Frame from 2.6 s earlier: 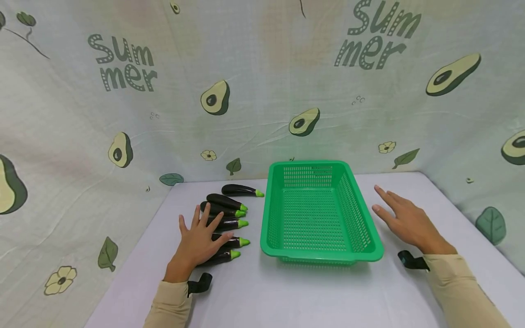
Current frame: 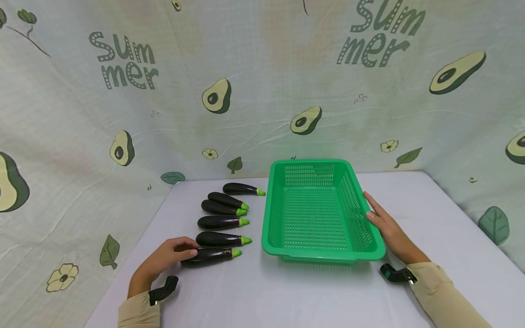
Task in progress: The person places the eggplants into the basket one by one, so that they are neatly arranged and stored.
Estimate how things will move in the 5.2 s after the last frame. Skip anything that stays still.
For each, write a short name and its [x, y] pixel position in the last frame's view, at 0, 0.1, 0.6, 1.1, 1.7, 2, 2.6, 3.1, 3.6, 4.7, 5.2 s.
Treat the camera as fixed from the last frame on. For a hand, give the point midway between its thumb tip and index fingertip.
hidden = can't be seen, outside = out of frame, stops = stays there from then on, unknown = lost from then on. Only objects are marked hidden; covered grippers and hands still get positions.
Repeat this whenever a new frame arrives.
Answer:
dark purple eggplant: [210, 256] [210, 256] [210, 255] [212, 252] [210, 245] [209, 242] [210, 231] [221, 219] [234, 210] [254, 194] [261, 188]
left hand: [195, 253] [196, 253] [200, 258] [202, 255] [199, 249] [199, 248] [199, 236] [214, 222] [227, 214] [247, 192] [259, 191]

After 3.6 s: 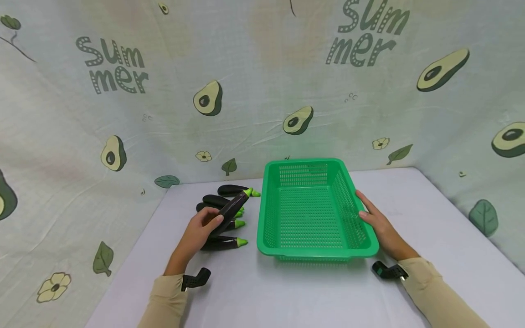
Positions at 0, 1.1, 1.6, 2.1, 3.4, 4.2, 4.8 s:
dark purple eggplant: [228, 211] [248, 194] [255, 188] [263, 188] [281, 175] [292, 169] [301, 171]
left hand: [222, 217] [241, 194] [253, 192] [261, 192] [276, 178] [286, 173] [296, 176]

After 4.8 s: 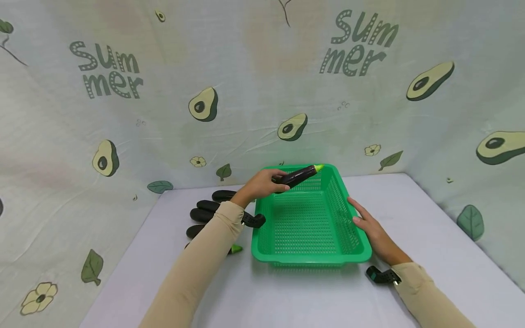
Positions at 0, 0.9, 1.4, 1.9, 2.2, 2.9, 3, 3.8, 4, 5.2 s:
dark purple eggplant: [295, 177] [296, 178] [300, 181] [300, 184] [300, 184] [300, 186] [300, 186] [299, 189] [299, 189] [301, 194]

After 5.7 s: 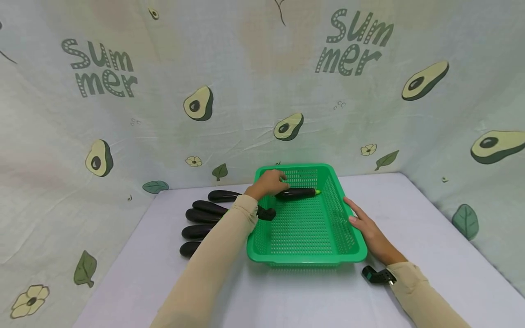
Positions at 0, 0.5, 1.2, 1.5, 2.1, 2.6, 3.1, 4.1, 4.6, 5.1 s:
left hand: [291, 183] [278, 180] [248, 196] [236, 202] [214, 211] [202, 217] [191, 228] [191, 245] [193, 250] [194, 253]

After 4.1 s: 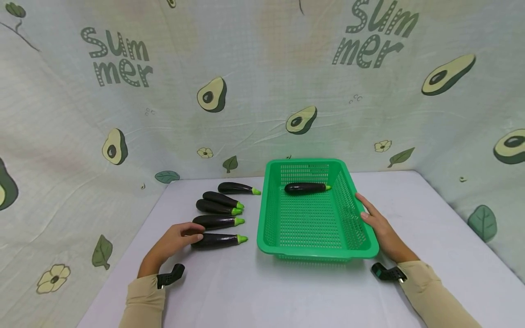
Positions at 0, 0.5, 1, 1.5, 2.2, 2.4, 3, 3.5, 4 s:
dark purple eggplant: [217, 241] [216, 241] [216, 240] [214, 238] [217, 229] [216, 228] [217, 223] [222, 221] [222, 215]
left hand: [202, 235] [204, 240] [205, 243] [203, 242] [204, 236] [203, 235] [206, 232] [211, 229] [211, 226]

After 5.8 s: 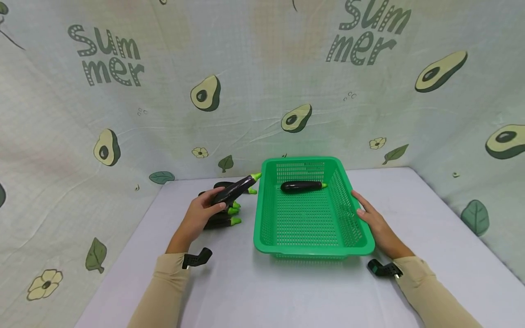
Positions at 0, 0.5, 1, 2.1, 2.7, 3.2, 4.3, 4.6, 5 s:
dark purple eggplant: [234, 190] [242, 184] [257, 180] [286, 175] [302, 175] [307, 173] [306, 183] [304, 187] [301, 189]
left hand: [224, 197] [233, 190] [249, 185] [278, 178] [293, 178] [300, 178] [300, 185] [300, 188] [300, 191]

